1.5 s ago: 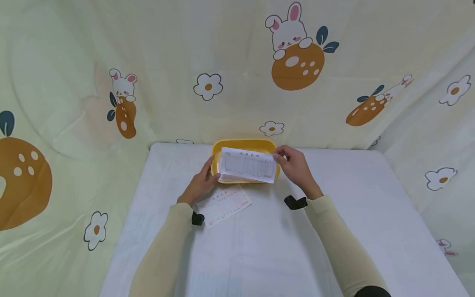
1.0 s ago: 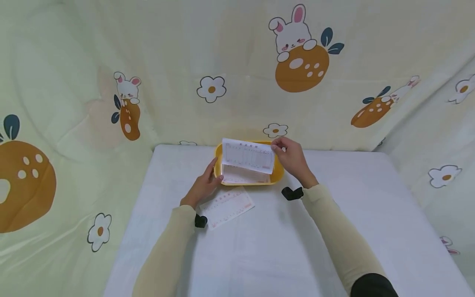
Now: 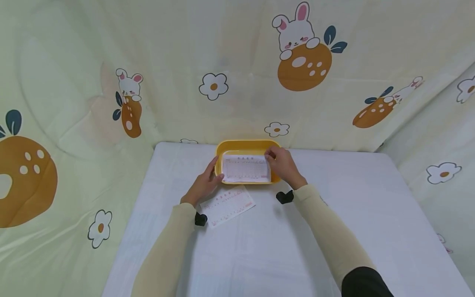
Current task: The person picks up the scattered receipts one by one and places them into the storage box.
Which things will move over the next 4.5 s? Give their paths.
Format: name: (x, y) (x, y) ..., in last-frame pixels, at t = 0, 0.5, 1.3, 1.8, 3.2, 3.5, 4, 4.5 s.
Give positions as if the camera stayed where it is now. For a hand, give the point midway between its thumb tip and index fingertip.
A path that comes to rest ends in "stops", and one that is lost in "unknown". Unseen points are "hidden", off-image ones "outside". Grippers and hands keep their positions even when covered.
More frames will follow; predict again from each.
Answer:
white receipt with dark print: (246, 169) (246, 169) (247, 168) (250, 168) (237, 164) stops
right hand: (272, 157) (272, 157) (277, 154) (274, 162) (255, 190) (252, 186) stops

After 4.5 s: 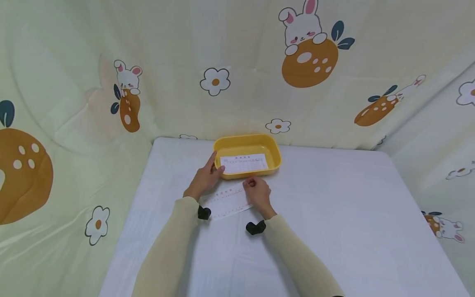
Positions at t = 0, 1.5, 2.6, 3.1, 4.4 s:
white receipt with red print: (230, 201) (253, 206) (259, 159) (253, 151) (245, 158)
right hand: (252, 182) (277, 186) (293, 147) (285, 141) (271, 146)

